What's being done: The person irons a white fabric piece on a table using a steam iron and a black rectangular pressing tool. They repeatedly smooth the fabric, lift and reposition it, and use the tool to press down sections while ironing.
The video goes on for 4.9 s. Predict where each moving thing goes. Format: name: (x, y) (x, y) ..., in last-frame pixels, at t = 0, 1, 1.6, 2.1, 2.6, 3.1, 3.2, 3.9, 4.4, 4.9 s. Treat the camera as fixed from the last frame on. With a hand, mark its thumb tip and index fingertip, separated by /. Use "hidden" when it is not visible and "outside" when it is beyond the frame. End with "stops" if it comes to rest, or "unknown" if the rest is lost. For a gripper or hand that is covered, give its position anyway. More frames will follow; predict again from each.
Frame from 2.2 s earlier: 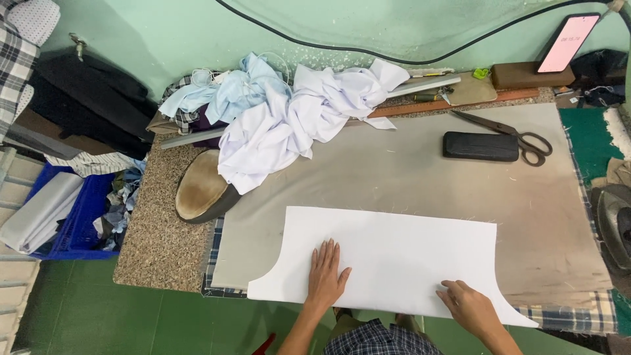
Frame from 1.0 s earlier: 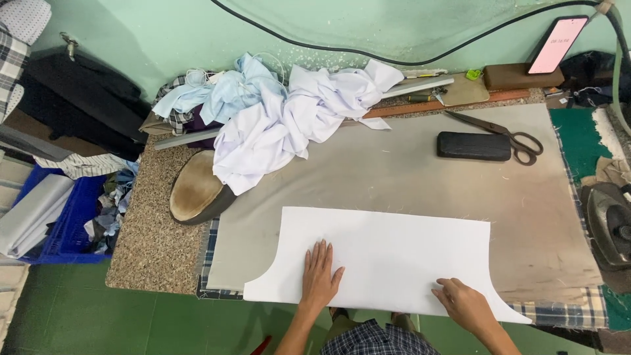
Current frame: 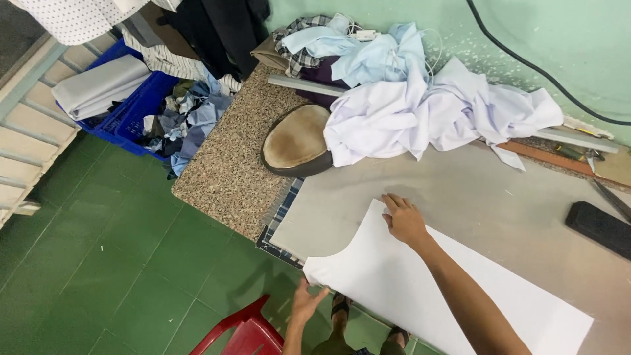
white fabric panel: (449, 294) (398, 272) (458, 267) (451, 263) (447, 261) (442, 282) (443, 288) (471, 287) (480, 303) (477, 301)
right hand: (387, 215)/(385, 197) (553, 142)/(563, 133) outside outside outside outside outside outside outside outside

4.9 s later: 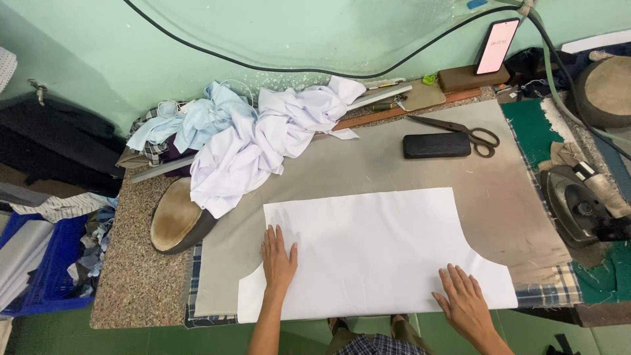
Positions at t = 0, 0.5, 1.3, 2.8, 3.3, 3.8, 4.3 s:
left hand: (295, 244)/(278, 226) (317, 258)/(300, 239) stops
right hand: (433, 296)/(440, 269) (408, 266)/(414, 242) stops

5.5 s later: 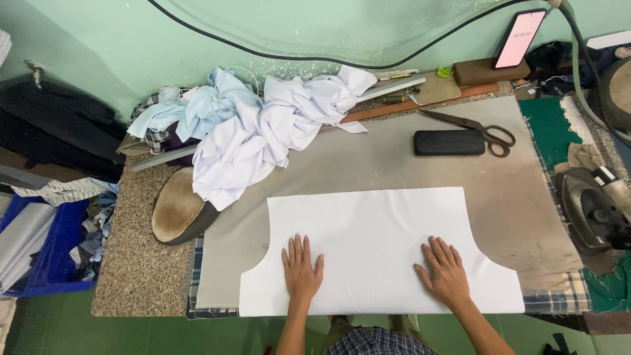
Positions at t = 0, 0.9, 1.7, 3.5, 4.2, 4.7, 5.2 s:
steam iron: (594, 210) (594, 210) (594, 210) (470, 233) (294, 242) (270, 227) (327, 226)
black rectangular pressing block: (449, 142) (449, 142) (449, 142) (299, 297) (326, 297) (322, 279) (319, 282)
left hand: (322, 256)/(305, 236) (325, 264)/(308, 243) (336, 268)/(317, 248) (312, 292)/(289, 288) (334, 310)/(319, 287) (331, 288)/(318, 267) (331, 286)/(316, 270)
right hand: (416, 266)/(423, 245) (421, 277)/(426, 252) (512, 252)/(522, 232) (477, 231)/(473, 210) (275, 247)/(286, 229) (245, 232)/(259, 213) (301, 213)/(321, 208)

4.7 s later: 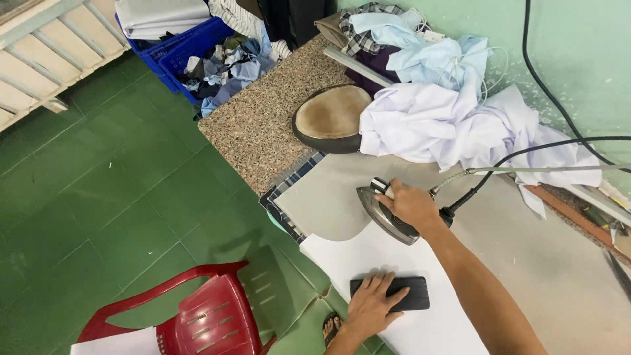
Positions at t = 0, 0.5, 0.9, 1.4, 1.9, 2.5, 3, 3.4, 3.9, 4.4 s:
steam iron: (394, 212) (448, 266) (520, 352) outside outside outside outside outside outside outside
black rectangular pressing block: (390, 294) (387, 294) (388, 293) outside outside outside stops
left hand: (402, 315)/(408, 289) (406, 315)/(407, 289) (409, 320)/(411, 295) outside outside outside outside outside outside outside
right hand: (378, 197)/(399, 193) (445, 235)/(460, 247) (525, 324)/(534, 339) outside outside outside outside outside outside outside

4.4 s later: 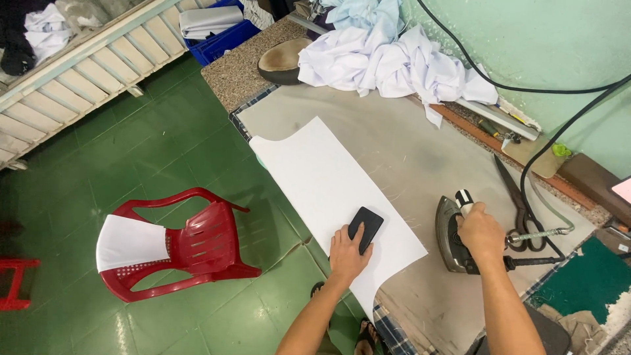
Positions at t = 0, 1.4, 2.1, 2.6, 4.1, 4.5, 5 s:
steam iron: (460, 235) (459, 234) (457, 226) (458, 223) (344, 145) (352, 156) (352, 154)
black rectangular pressing block: (359, 236) (361, 237) (405, 264) (405, 263) hidden hidden hidden
left hand: (371, 243)/(362, 225) (374, 245)/(365, 226) (420, 277)/(414, 251) (421, 276)/(414, 250) (299, 115)/(294, 119) (316, 125)/(315, 112) (314, 118)/(315, 111)
right hand: (459, 217)/(474, 221) (461, 215)/(474, 218) (457, 207)/(472, 209) (450, 238)/(479, 214) (337, 138)/(353, 132) (345, 148)/(360, 145) (345, 147)/(360, 145)

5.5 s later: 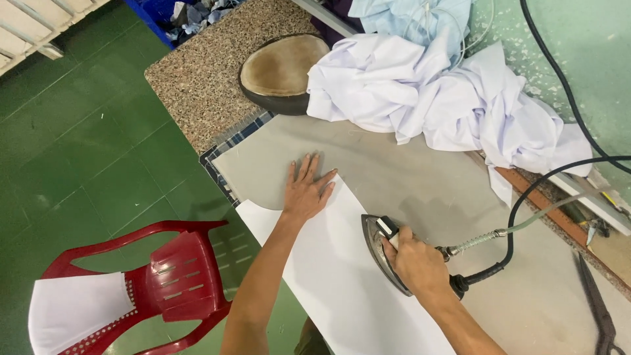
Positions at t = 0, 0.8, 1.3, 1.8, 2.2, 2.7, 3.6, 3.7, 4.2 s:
steam iron: (394, 254) (359, 207) (366, 236) (351, 242) (332, 212) (324, 186) (315, 168) (314, 167) (313, 163)
black rectangular pressing block: hidden hidden hidden hidden (360, 281) (345, 266) stops
left hand: (332, 184)/(335, 170) (371, 254)/(371, 239) unknown
right hand: (384, 242)/(408, 246) (356, 195)/(369, 193) (348, 218)/(371, 213) (332, 230)/(355, 224) (314, 206)/(335, 189) (323, 175)/(323, 165) (317, 157)/(317, 145) (316, 157)/(316, 144) (314, 152)/(314, 137)

